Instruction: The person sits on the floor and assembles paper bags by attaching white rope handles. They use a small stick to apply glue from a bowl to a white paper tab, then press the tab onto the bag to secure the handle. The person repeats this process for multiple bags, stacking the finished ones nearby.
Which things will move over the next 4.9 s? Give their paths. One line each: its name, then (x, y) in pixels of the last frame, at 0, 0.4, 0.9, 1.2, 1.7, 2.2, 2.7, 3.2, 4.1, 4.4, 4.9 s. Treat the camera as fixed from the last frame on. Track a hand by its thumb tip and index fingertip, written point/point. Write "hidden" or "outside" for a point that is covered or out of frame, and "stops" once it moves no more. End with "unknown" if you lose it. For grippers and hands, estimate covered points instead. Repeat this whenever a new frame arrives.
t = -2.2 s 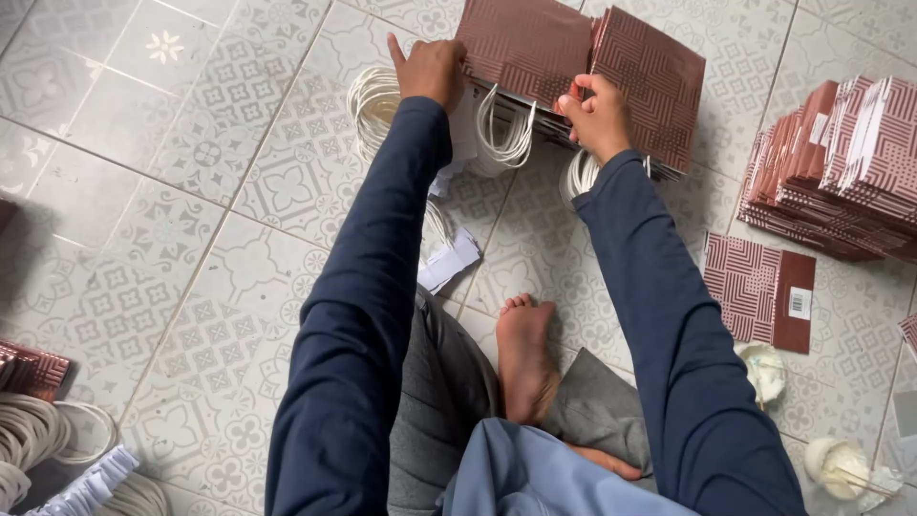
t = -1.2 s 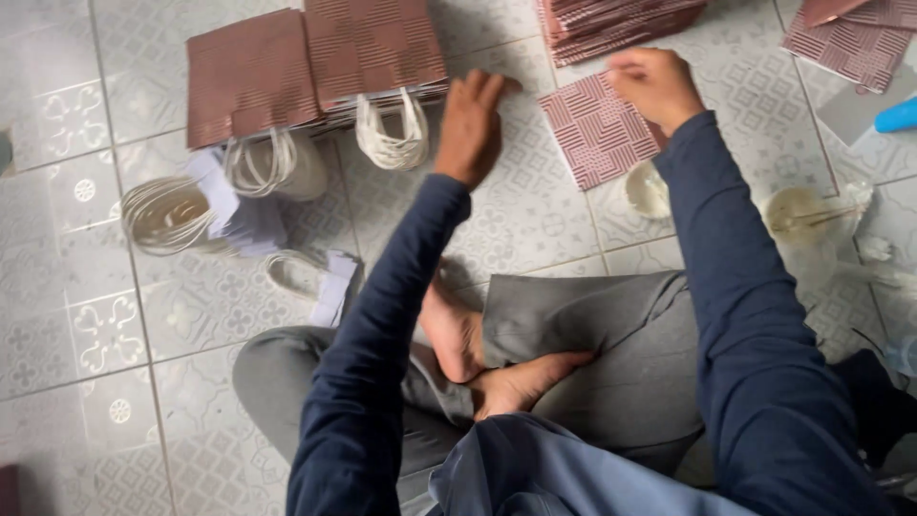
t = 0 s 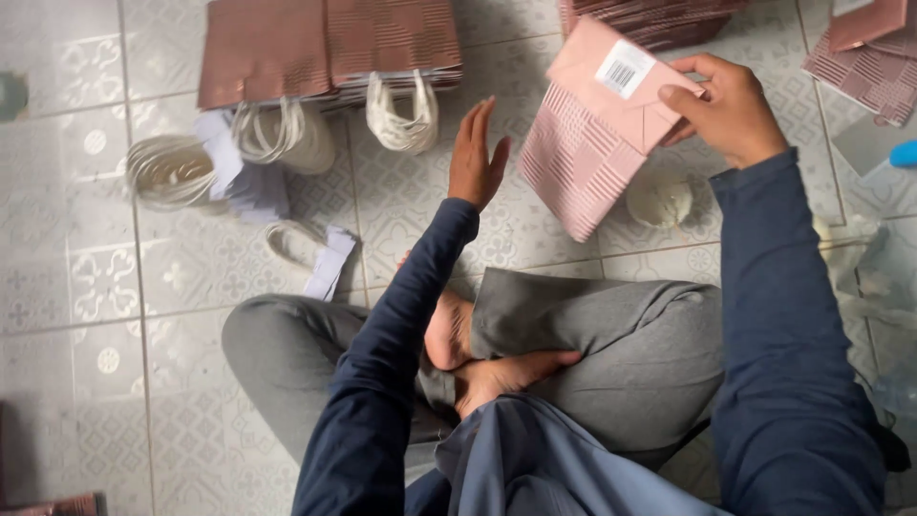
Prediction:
pink patterned paper bag with barcode: (602, 126) (483, 221) (448, 206) (458, 210) stops
white rope handle with paper tab: hidden hidden hidden hidden hidden hidden (379, 239) (561, 222) (601, 151) (509, 228) (519, 230)
white rope handle with paper tab: hidden hidden hidden hidden hidden hidden (371, 247) (560, 227) (570, 234) stops
left hand: (504, 138)/(492, 101) (429, 262)/(425, 239) (396, 255)/(378, 233) (314, 261)/(307, 258) (301, 254)/(304, 249) (262, 254)/(271, 239) (264, 264)/(269, 236) (381, 257)/(401, 239) (523, 262)/(533, 256) (520, 259)/(522, 238) (523, 246)/(523, 253)
right hand: (664, 93)/(665, 70) (456, 174)/(435, 165) (447, 257)/(422, 229) (388, 255)/(372, 235) (347, 254)/(320, 244) (347, 262)/(319, 248) (417, 245)/(394, 224) (591, 235)/(583, 209) (609, 192)/(616, 185) (540, 252)/(544, 233) (537, 267)/(530, 255)

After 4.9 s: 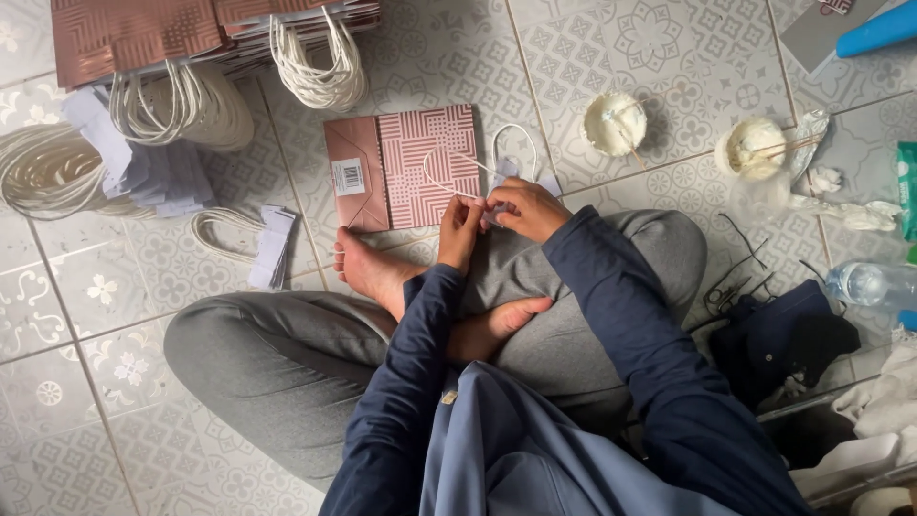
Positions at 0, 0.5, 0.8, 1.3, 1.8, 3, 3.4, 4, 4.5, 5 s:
white rope handle with paper tab: (473, 181) (475, 189) (478, 187) (479, 187) (494, 190) (485, 187) (480, 187) stops
thin wooden glue stick: (626, 139) (626, 139) (635, 123) (622, 128) (627, 120) (637, 113) (609, 120) (641, 119) (635, 133) (629, 137)
left hand: (480, 198)/(481, 205) (485, 201)/(485, 192) (486, 199)/(488, 190) (486, 199)/(487, 191) (500, 206)/(498, 201) (476, 216)/(475, 183) (476, 217)/(473, 185) (474, 217)/(467, 183) (475, 216)/(470, 182) (473, 221)/(429, 187)
right hand: (497, 218)/(488, 207) (629, 175)/(653, 149) (645, 127)/(642, 114) (627, 132)/(628, 119) (642, 135)/(635, 120) (660, 119)/(664, 108) (644, 123)/(646, 114) (661, 125)/(665, 115) (647, 157)/(644, 129) (497, 218)/(480, 205)

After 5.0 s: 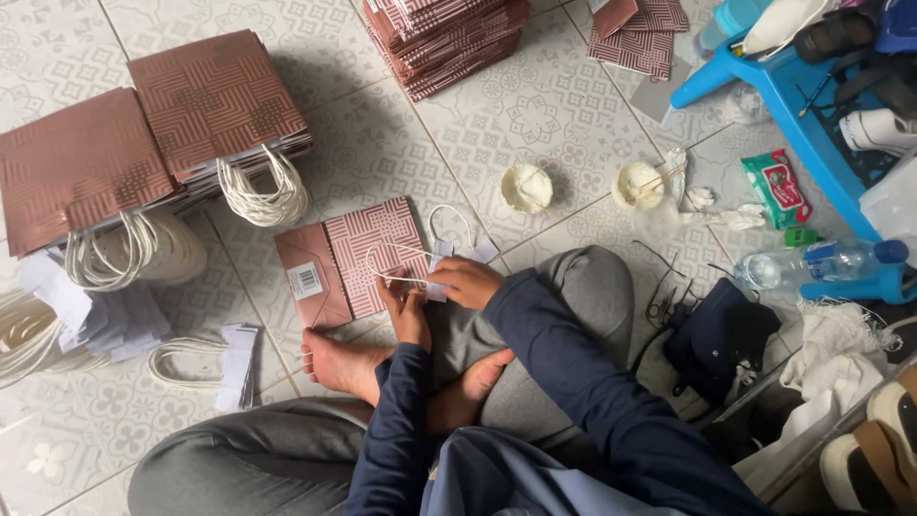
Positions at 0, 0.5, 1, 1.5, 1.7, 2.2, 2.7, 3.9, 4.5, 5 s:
white rope handle with paper tab: (420, 267) (419, 268) (421, 262) (420, 267) (420, 269) (417, 270) (416, 271) (429, 245) (432, 245) (441, 275)
left hand: (423, 296)/(377, 275) (407, 297)/(363, 266) (419, 298)/(399, 265) (416, 304)/(396, 268) (414, 302)/(393, 269) (412, 299)/(393, 271) (413, 298)/(392, 272) (419, 296)/(410, 279) (412, 289)/(391, 266) (430, 287)/(424, 268)
right hand: (444, 289)/(426, 280) (438, 285)/(426, 280) (423, 294)/(418, 291) (462, 272)/(458, 251) (462, 276)/(458, 253) (458, 274)/(456, 254) (469, 259)/(468, 239) (459, 239)/(461, 226) (463, 237)/(464, 225) (469, 253)/(465, 236)

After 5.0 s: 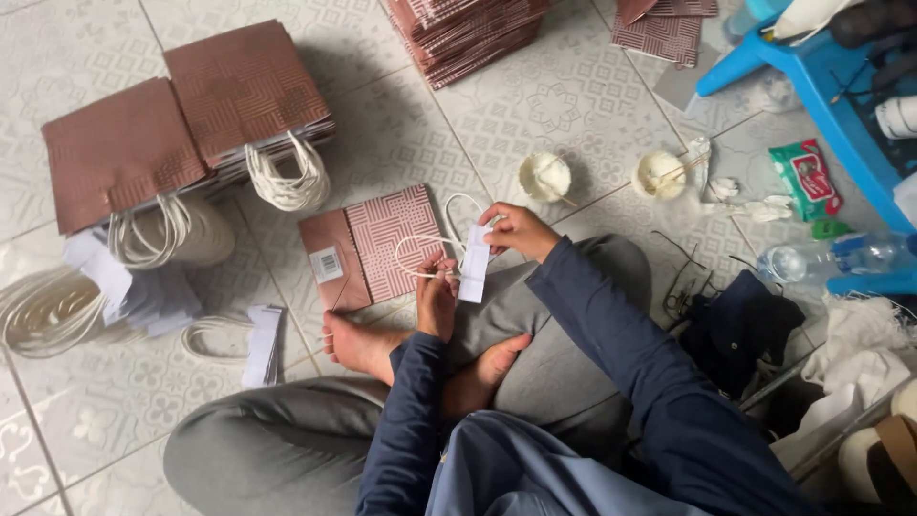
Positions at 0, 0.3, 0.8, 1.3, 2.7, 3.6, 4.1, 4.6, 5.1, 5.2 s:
thin wooden glue stick: (556, 191) (557, 188) (558, 183) (553, 175) (553, 182) (535, 180) (476, 220) (477, 243) (477, 240) (480, 249)
left hand: (444, 272)/(438, 254) (456, 271)/(460, 260) (459, 272)/(453, 255) (453, 270)/(454, 259) (453, 270)/(455, 257) stops
right hand: (483, 240)/(479, 222) (530, 193)/(530, 183) (570, 201)/(568, 186) (560, 173)/(558, 170) (557, 189)/(553, 182) (560, 172)/(559, 169) (494, 206)/(494, 204) (490, 223)/(488, 220) (489, 223)/(489, 220) (489, 235)/(489, 230)

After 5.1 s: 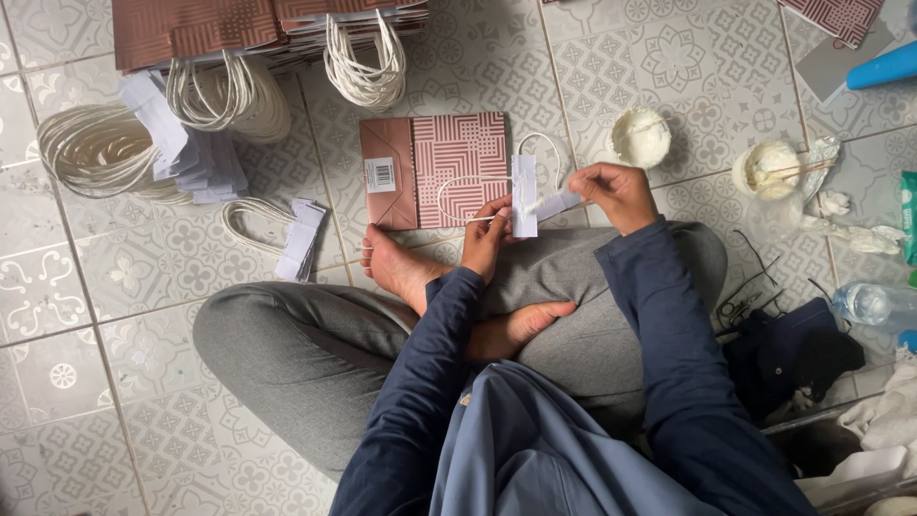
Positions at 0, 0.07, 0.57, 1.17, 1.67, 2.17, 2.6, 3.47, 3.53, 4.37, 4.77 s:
white rope handle with paper tab: (502, 198) (501, 198) (505, 200) (501, 198) (496, 199) (520, 135) (551, 84) stops
white rope handle with paper tab: (549, 188) (549, 188) (549, 188) (549, 188) (549, 188) (549, 188) (549, 188) (549, 188) (549, 188) (549, 188) (517, 156)
thin wooden glue stick: (552, 198) (552, 208) (555, 163) (555, 170) (564, 154) (650, 101) (677, 102) (634, 129) (630, 132) (665, 101) (656, 104)
left hand: (505, 211)/(511, 199) (505, 211)/(511, 199) (507, 211)/(513, 200) (505, 211)/(511, 199) (501, 209)/(507, 199) (530, 142)/(530, 143) (563, 121)/(547, 116) (512, 184)/(516, 178) (511, 185)/(515, 178) (502, 149)/(500, 154) (478, 142)/(471, 143)
right hand: (569, 182)/(569, 178) (565, 195)/(566, 189) (579, 152)/(578, 149) (577, 161)/(573, 161) (589, 146)/(587, 142) (683, 103)/(682, 98) (700, 106)/(703, 98) (651, 125)/(651, 122) (648, 127)/(646, 122) (697, 104)/(696, 101) (680, 102)/(679, 99)

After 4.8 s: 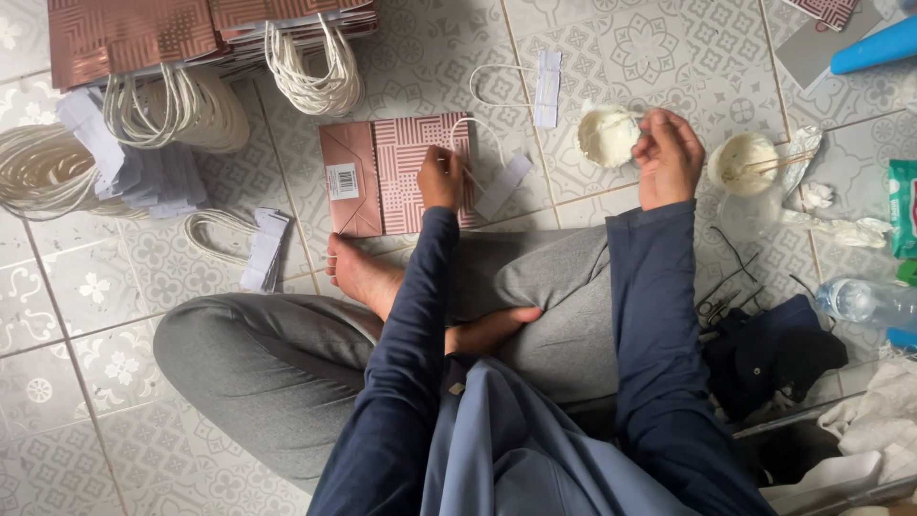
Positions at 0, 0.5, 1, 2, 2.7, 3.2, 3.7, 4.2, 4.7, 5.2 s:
white rope handle with paper tab: (490, 172) (468, 167) (464, 168) (464, 168) (463, 168) (464, 168) (471, 171) (473, 177) (504, 197) (525, 120)
thin wooden glue stick: (630, 116) (508, 166) (508, 153) (502, 152) (499, 163) (561, 155) (620, 148) (632, 144) (632, 144) hidden
left hand: (456, 153)/(449, 154) (461, 186)/(458, 158) (459, 185)/(449, 155) (462, 185)/(452, 157) (461, 182)/(452, 156) (462, 184)/(452, 157) (456, 182)/(453, 165) (458, 185)/(457, 179) (517, 197)/(518, 186) (462, 182)/(432, 141)
right hand: (654, 114)/(654, 111) (530, 152)/(528, 147) (525, 148)/(521, 144) (523, 151)/(517, 143) (514, 162)/(507, 156) (581, 128)/(576, 118) (646, 143)/(645, 128) (675, 141)/(706, 108) (513, 153)/(510, 149) (557, 116)/(554, 112)

